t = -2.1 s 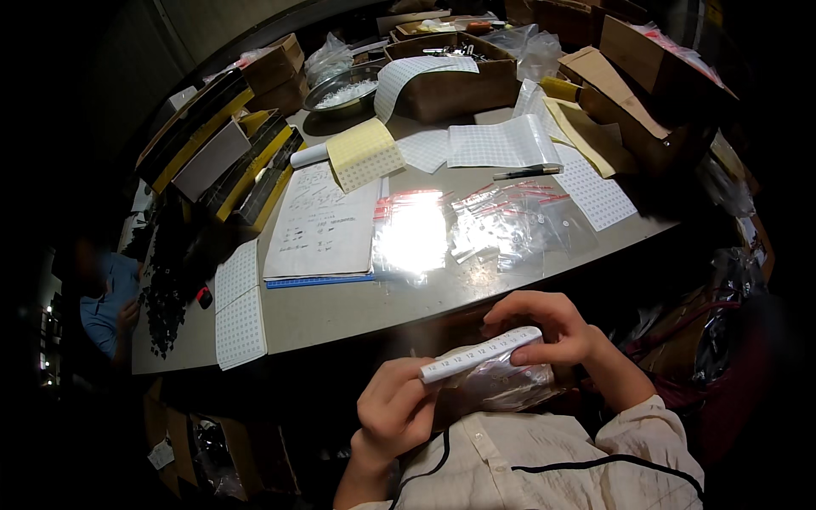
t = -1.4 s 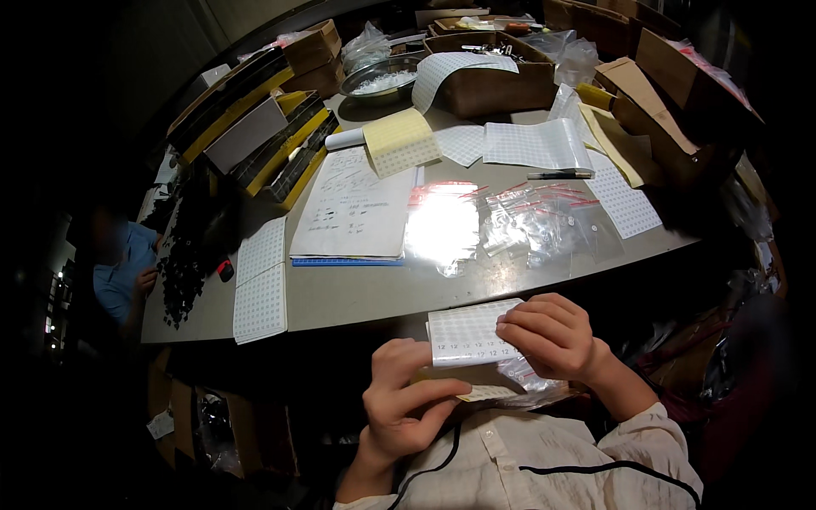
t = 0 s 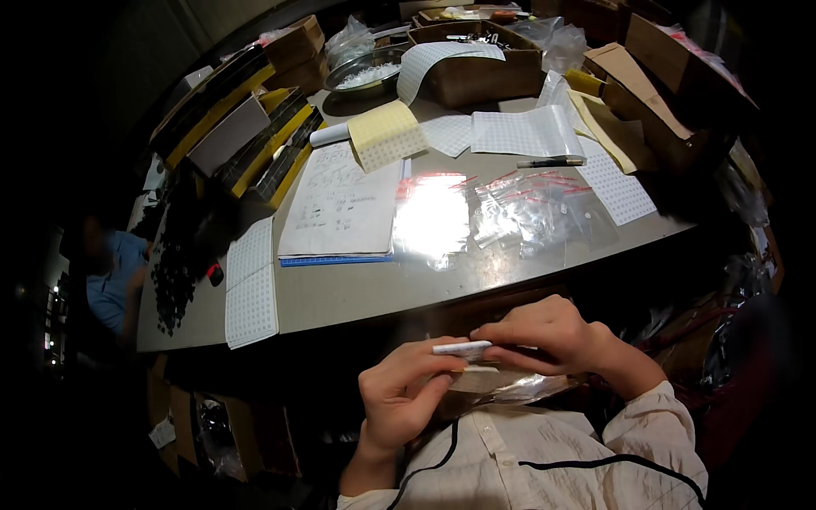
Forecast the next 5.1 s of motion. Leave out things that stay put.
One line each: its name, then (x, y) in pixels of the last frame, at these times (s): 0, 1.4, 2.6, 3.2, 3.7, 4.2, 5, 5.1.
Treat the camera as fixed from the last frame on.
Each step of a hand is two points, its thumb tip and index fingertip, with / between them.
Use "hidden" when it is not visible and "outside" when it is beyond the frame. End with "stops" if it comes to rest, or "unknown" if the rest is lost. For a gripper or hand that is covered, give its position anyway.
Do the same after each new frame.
white numbered sticker sheet with yellow backing: (467, 362) (444, 325) (449, 313) stops
clear zip bag with red strip: hidden hidden (464, 222) (501, 216) (508, 210) (516, 218) (510, 208) (510, 208)
left hand: (447, 382)/(459, 363) (426, 314)/(427, 304) (424, 309)/(425, 299) stops
right hand: (492, 358)/(483, 335) (492, 318)/(481, 309) (490, 208)/(496, 209) (491, 209)/(497, 196) (511, 216)/(499, 201) (520, 208)/(507, 188) (504, 282)/(477, 248) (503, 284)/(475, 249)

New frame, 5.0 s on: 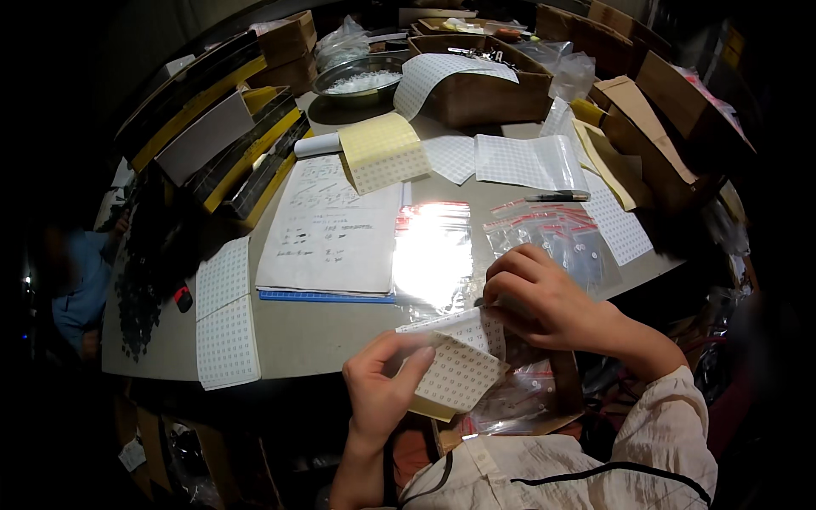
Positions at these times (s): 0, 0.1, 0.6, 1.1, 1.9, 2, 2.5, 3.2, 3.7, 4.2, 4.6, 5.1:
white numbered sticker sheet with yellow backing: (455, 360) (455, 359) (458, 356) (458, 355) (464, 356) (471, 359) (491, 360) (483, 361) (483, 358) (487, 359) (492, 378) (503, 378)
clear zip bag with red strip: hidden hidden (474, 249) (465, 243) (523, 251) (524, 252) (541, 255) hidden hidden hidden hidden hidden
clear zip bag with red strip: hidden hidden hidden hidden hidden hidden hidden (454, 250) (452, 249) (487, 273) (457, 268) (470, 273)
left hand: (427, 350)/(426, 341) (426, 349)/(425, 340) (426, 350)/(423, 342) (426, 349)/(424, 341) (432, 358)/(432, 349) (438, 362)/(438, 353) (466, 370)/(478, 360) (458, 350)/(455, 342) (459, 348)/(458, 340) (458, 351)/(458, 341) (461, 378)/(462, 368) (474, 375)/(475, 366)
right hand: (511, 324)/(490, 291) (511, 327)/(489, 293) (531, 286)/(520, 267) (495, 228)/(501, 221) (546, 259)/(561, 225) (551, 246)/(562, 220) (514, 343)/(508, 332) (522, 244)/(529, 226) (464, 232)/(469, 217) (496, 268)/(504, 221) (464, 249)/(468, 234) (528, 257)/(493, 206)

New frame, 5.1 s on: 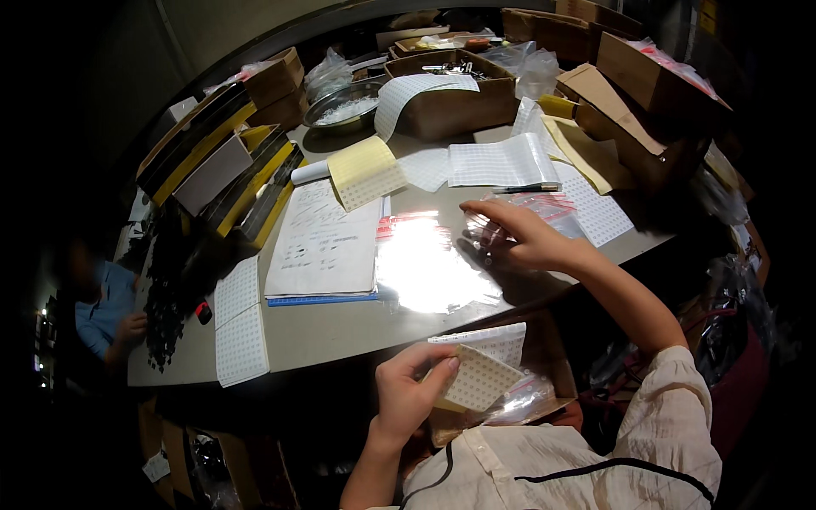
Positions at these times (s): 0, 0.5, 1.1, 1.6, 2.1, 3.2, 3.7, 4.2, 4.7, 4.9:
white numbered sticker sheet with yellow backing: (482, 363) (485, 354) (483, 368) (476, 367) (477, 366) (459, 361) (471, 365) (475, 374) (482, 378) (487, 380)
clear zip bag with red strip: (456, 270) (456, 270) (456, 270) (456, 270) (465, 282) (463, 280) (466, 277) (475, 271) stops
left hand: (454, 361)/(454, 353) (461, 360)/(463, 348) (460, 359)/(462, 349) (448, 363)/(449, 355) (460, 366)/(461, 354) (438, 362)/(436, 350) (449, 369)/(448, 360) (462, 376)/(464, 366) (473, 382)/(475, 370) (466, 380)/(470, 368)
right hand: (502, 251)/(463, 208) (506, 311)/(485, 287) (495, 340)/(482, 332) (490, 226)/(492, 212) (510, 316)/(507, 299) (503, 298)/(497, 278) (486, 283)/(484, 267) (480, 361)/(467, 347) (482, 371)/(475, 356) (490, 361)/(481, 347)

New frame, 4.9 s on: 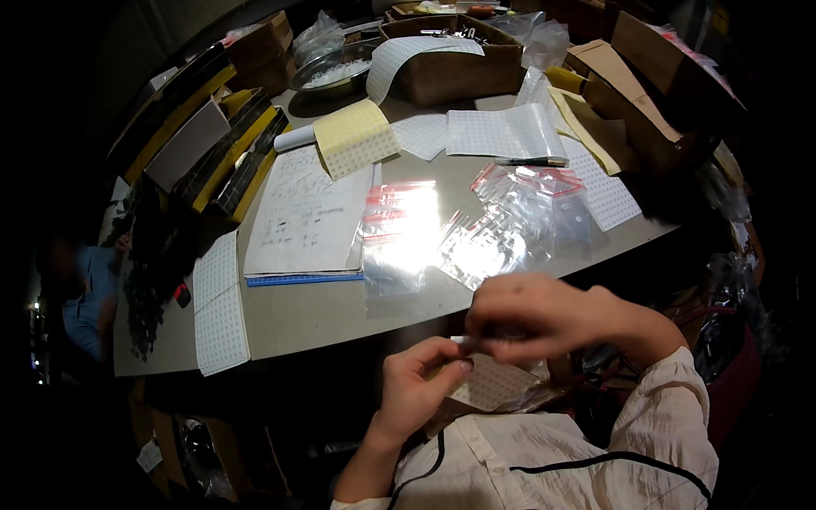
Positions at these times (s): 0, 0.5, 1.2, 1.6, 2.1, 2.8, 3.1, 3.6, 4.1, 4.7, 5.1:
white numbered sticker sheet with yellow backing: (487, 370) (491, 352) (480, 351) (480, 354) (453, 363) (480, 351) (475, 349) (476, 361) (469, 366) (438, 354) (424, 361)
clear zip bag with red strip: (479, 250) (479, 250) (469, 236) (476, 233) stops
left hand: (464, 368)/(468, 355) (462, 359)/(466, 348) (455, 360)/(457, 347) (454, 363)/(457, 350) (471, 400)/(472, 398) (435, 385)/(444, 372) (434, 379)/(442, 368) (451, 386)/(462, 371) (439, 382)/(446, 365) (411, 370)/(421, 356) (404, 363)/(406, 351)
right hand: (493, 351)/(484, 336) (502, 225)/(504, 223) (491, 248)/(481, 233) (488, 246)/(463, 229) (528, 360)/(500, 331) (510, 335)/(505, 307) (504, 351)/(496, 305) (496, 347)/(491, 324) (484, 353)/(484, 342) (481, 333)/(468, 318) (472, 337)/(449, 323)

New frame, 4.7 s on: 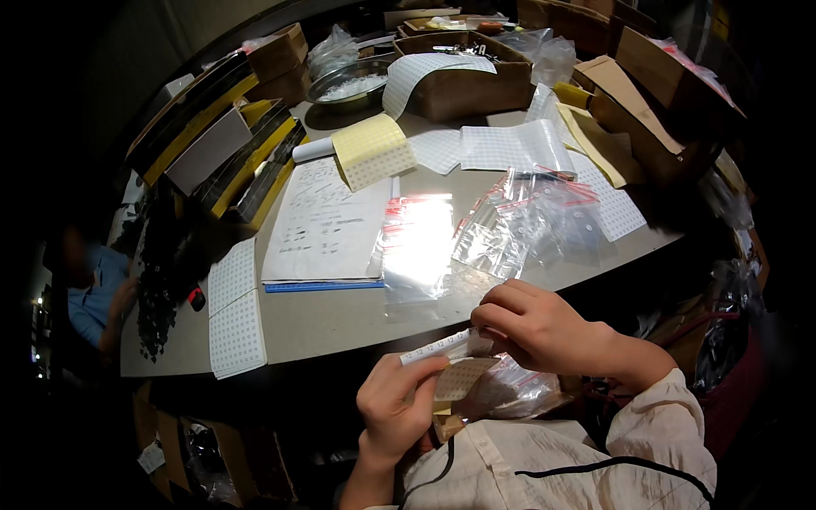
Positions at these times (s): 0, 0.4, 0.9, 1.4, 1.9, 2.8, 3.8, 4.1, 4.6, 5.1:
white numbered sticker sheet with yellow backing: (453, 360) (439, 367) (452, 375) (457, 380) (489, 387) (521, 349) (538, 360) (536, 360) (460, 338) (462, 338)
clear zip bag with red strip: hidden (413, 283) (413, 287) (460, 278) (465, 279) (507, 222) hidden hidden hidden hidden
left hand: (426, 376)/(437, 361) (419, 369)/(422, 357) (429, 373)/(426, 361) (434, 380)/(432, 367) (463, 394)/(474, 385) (501, 351)/(509, 350) (522, 364)/(529, 358) (518, 364)/(524, 359) (430, 354)/(437, 342) (444, 357)/(456, 345)
right hand: (494, 340)/(481, 325) (484, 344)/(464, 330) (419, 291)/(416, 279) (493, 291)/(495, 288) (479, 287)/(478, 277) (516, 225)/(529, 198) (482, 281)/(469, 267) (469, 290)/(448, 271) (518, 241)/(502, 213) (489, 327)/(480, 313)

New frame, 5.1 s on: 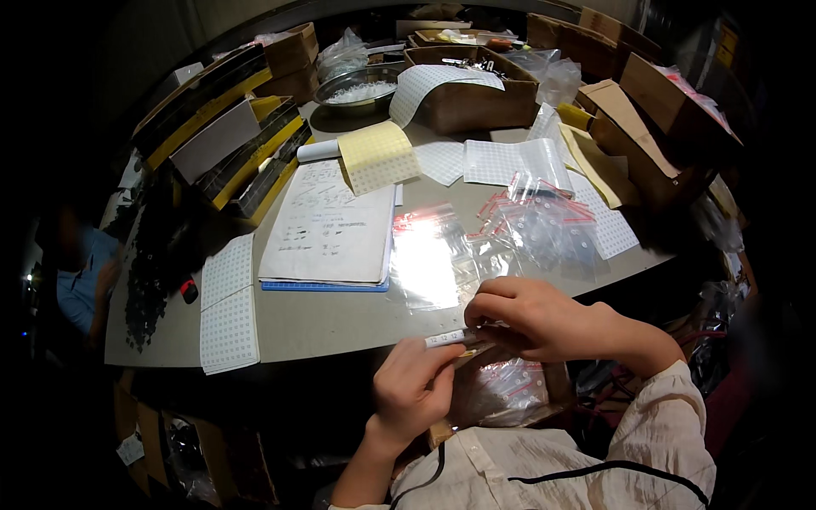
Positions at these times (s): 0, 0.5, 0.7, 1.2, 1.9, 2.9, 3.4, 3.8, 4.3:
white numbered sticker sheet with yellow backing: (459, 346) (455, 346) (494, 345) (498, 377) (508, 371) (509, 365) (483, 349) (470, 341) (468, 336)
clear zip bag with red strip: hidden hidden (440, 260) (473, 260) (490, 263) (486, 262) (504, 250) stops
left hand: (439, 364)/(453, 352) (435, 351)/(439, 340) (477, 339)/(481, 335) (500, 355)/(502, 354) (499, 350)/(501, 350) (501, 351)/(502, 348) (458, 351)/(464, 342) (454, 355)/(463, 345) (457, 348)/(465, 338)
right hand: (486, 336)/(478, 322) (491, 332)/(480, 321) (490, 270)/(491, 263) (487, 260)/(491, 260) (539, 266)/(552, 245) (471, 261)/(458, 244) (512, 240)/(504, 213) (487, 335)/(478, 318) (481, 329)/(476, 315)

